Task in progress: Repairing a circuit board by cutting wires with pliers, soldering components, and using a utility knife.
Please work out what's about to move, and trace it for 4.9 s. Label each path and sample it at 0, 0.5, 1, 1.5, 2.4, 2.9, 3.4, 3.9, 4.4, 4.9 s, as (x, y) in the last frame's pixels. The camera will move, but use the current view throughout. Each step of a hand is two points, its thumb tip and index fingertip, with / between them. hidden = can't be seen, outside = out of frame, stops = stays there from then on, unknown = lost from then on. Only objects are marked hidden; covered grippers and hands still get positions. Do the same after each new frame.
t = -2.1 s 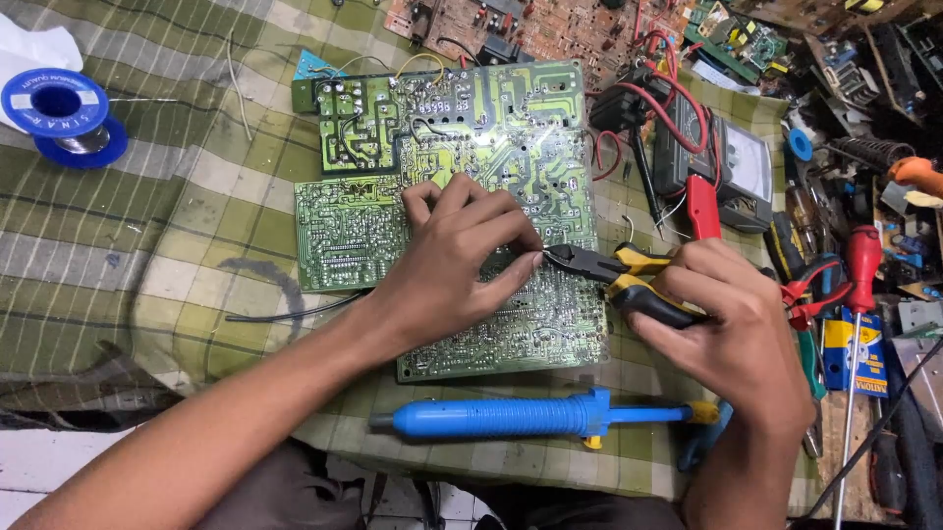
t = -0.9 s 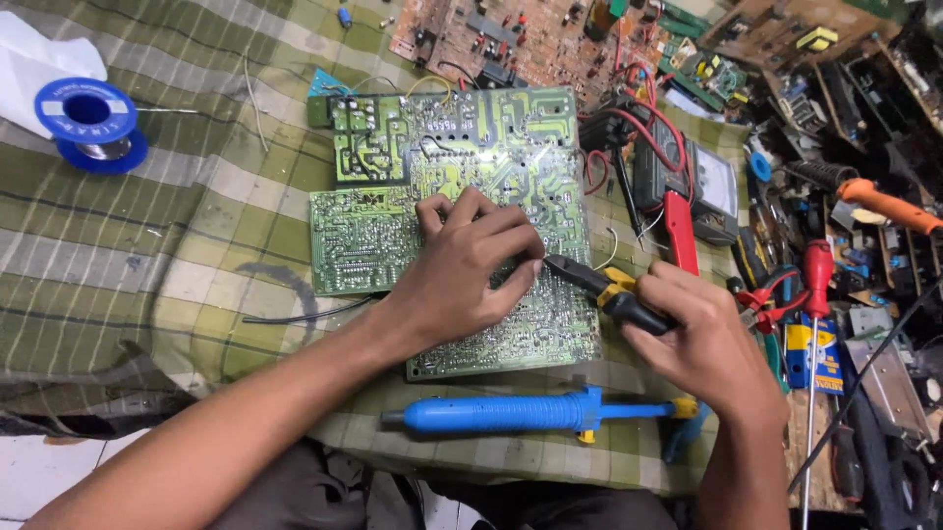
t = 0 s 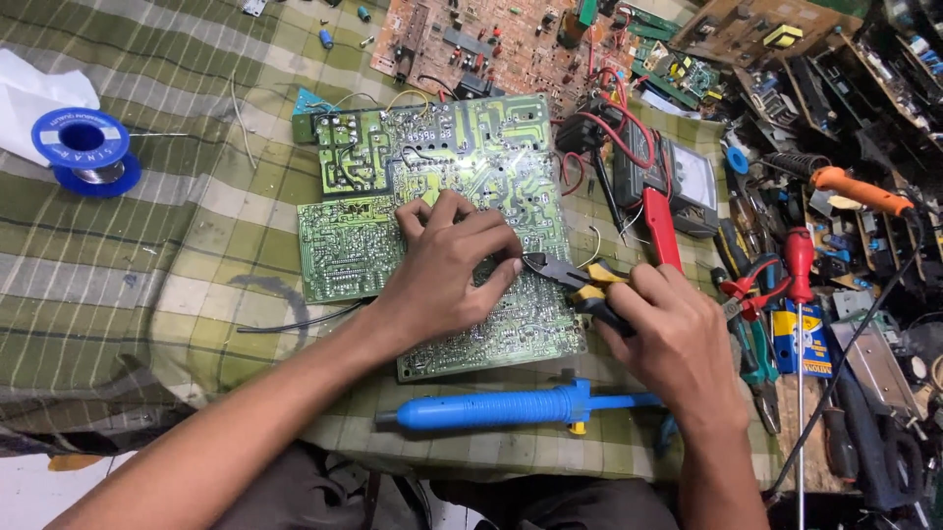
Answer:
yellow and black cutting pliers: (586, 286) (591, 299) (589, 309) (590, 303) (587, 299) (595, 300) (593, 299) (596, 298) (592, 299) (641, 293)
left hand: (508, 264)/(508, 265) (514, 266)/(512, 266) (523, 271)/(519, 265) (520, 267)/(514, 266) (520, 260)/(517, 259) (527, 261)/(519, 261) (528, 262)/(520, 256) (528, 261)/(518, 261) (520, 257)/(517, 265) (533, 267)/(524, 263)
right hand: (601, 307)/(629, 324) (602, 321)/(628, 346) (591, 343)/(608, 366) (577, 337)/(621, 338) (579, 328)/(608, 349) (578, 323)/(625, 350) (586, 326)/(611, 343) (579, 326)/(625, 342) (582, 329)/(615, 342) (632, 313)/(645, 311)

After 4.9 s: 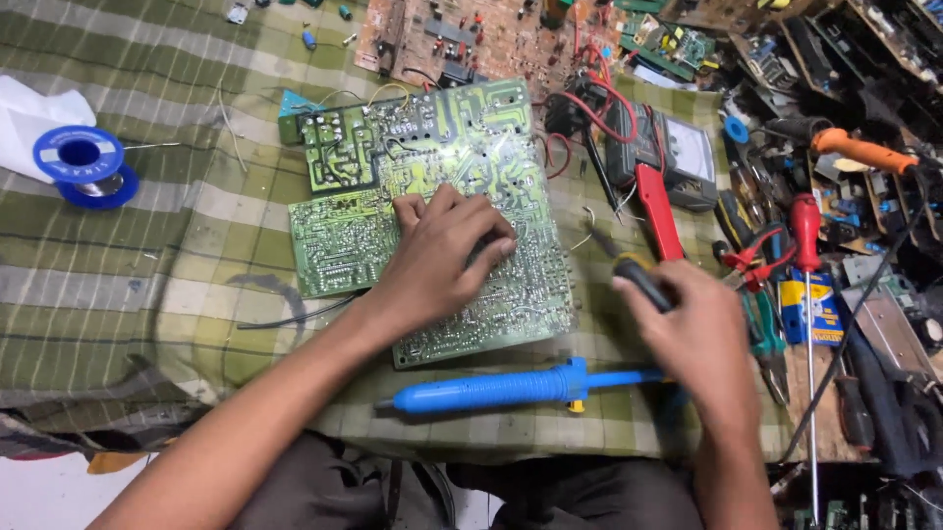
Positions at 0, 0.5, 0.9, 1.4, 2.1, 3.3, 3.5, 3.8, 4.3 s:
yellow and black cutting pliers: (629, 268) (665, 314) stops
right hand: (620, 289)/(635, 286) (553, 521)/(539, 500) (600, 434)/(586, 422) (529, 260)/(536, 236) (524, 250)/(538, 218) (539, 256)/(542, 251) (547, 257)/(547, 245) (534, 260)/(542, 257) (538, 264)/(539, 256)

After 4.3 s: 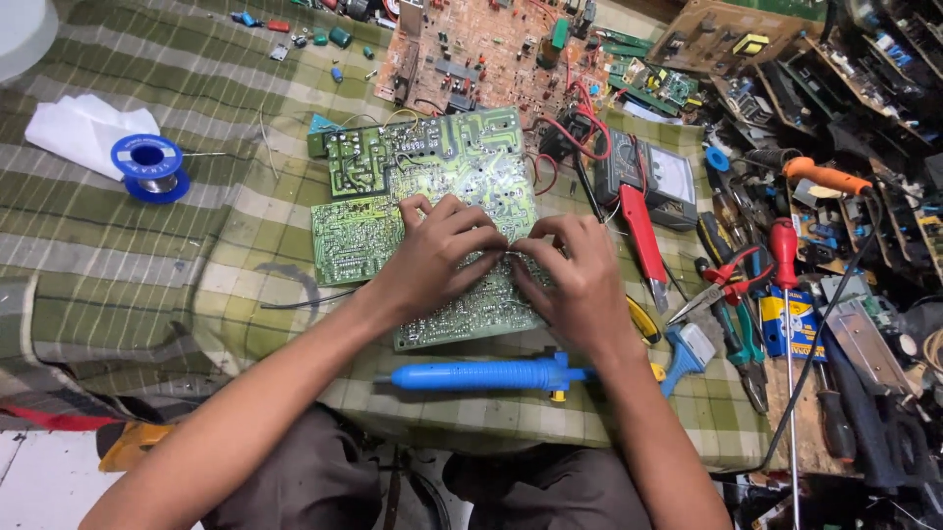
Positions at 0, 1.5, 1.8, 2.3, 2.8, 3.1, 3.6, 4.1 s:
right hand: (518, 255)/(518, 247) (514, 251)/(518, 252) (520, 248)/(518, 237) (512, 227)/(507, 242) (513, 251)/(516, 250) (517, 243)/(516, 242) (510, 243)/(515, 240) (525, 248)/(523, 243)

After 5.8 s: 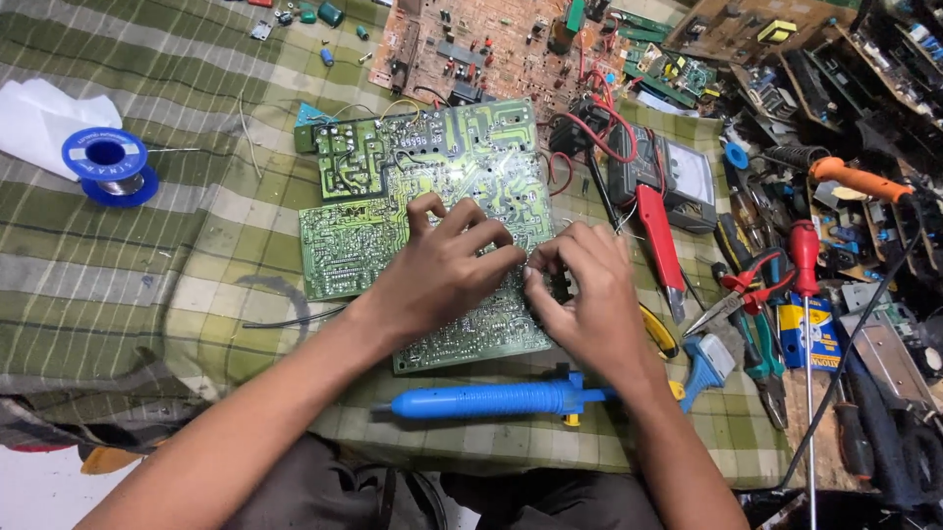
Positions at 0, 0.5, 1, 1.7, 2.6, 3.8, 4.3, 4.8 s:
left hand: (510, 253)/(504, 268) (507, 249)/(503, 246) (501, 247)/(500, 243) (502, 248)/(503, 244) (513, 237)/(490, 238) (510, 236)/(481, 240) (483, 247)/(473, 253) (468, 237)/(470, 237)
right hand: (528, 271)/(533, 272) (553, 256)/(561, 247) (548, 259)/(550, 249) (548, 260)/(550, 249) (551, 261)/(550, 249) (536, 269)/(536, 252) (526, 272)/(518, 255) (500, 246)/(507, 249)

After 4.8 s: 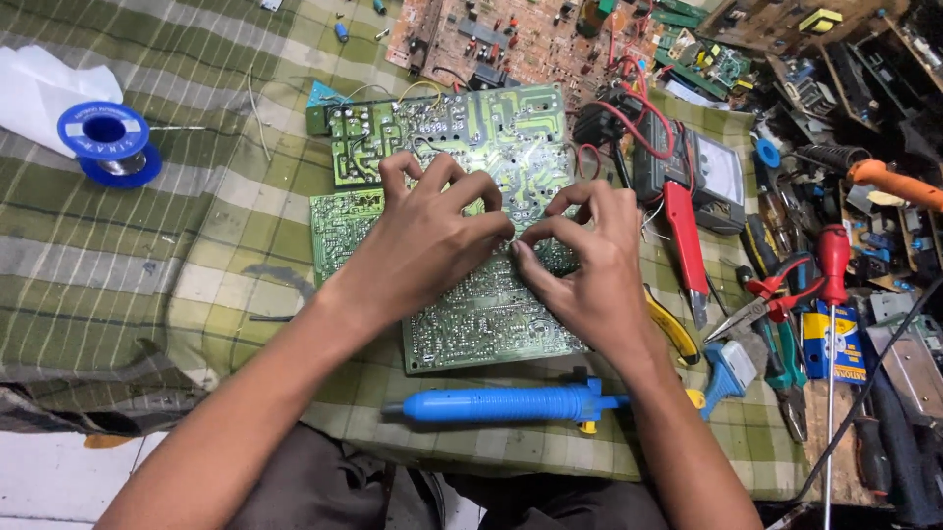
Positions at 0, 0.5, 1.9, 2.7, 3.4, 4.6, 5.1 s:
left hand: (492, 235)/(494, 235) (502, 241)/(501, 234) (532, 255)/(527, 251) (534, 259)/(526, 260) (538, 254)/(530, 253) stops
right hand: (526, 246)/(533, 249) (519, 256)/(526, 253) (567, 256)/(559, 245) (560, 268)/(557, 264) (565, 266)/(559, 264) (548, 265)/(547, 254) (561, 255)/(565, 258)

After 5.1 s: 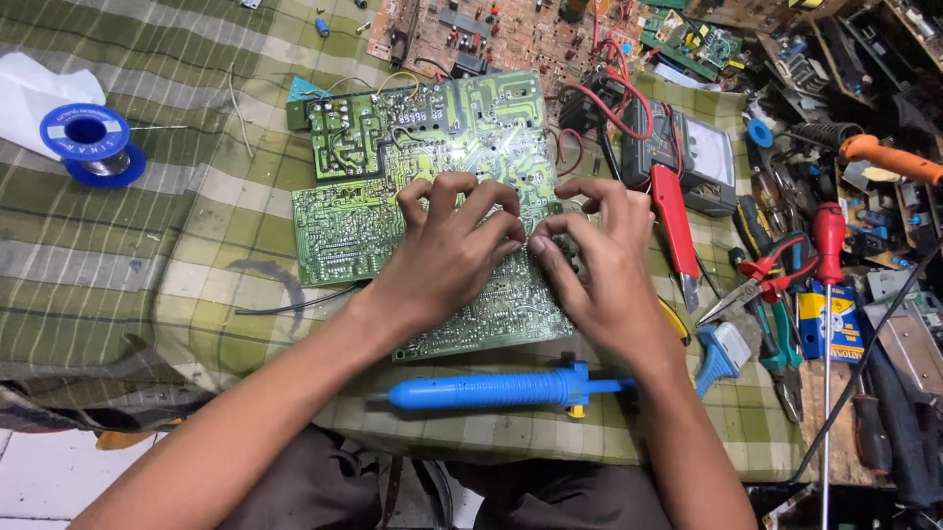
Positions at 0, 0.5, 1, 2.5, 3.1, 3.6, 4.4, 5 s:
left hand: (521, 241)/(505, 243) (519, 242)/(511, 241) (523, 244)/(515, 243) (510, 244)/(521, 238) (524, 250)/(533, 227) (522, 247)/(530, 238) (509, 242)/(511, 238) (508, 245)/(520, 234)
right hand: (536, 239)/(541, 242) (537, 246)/(541, 243) (546, 258)/(549, 240) (663, 201)/(669, 198) (709, 201)/(715, 194) (694, 199)/(697, 194) (670, 196)/(676, 190) (673, 198)/(676, 193)

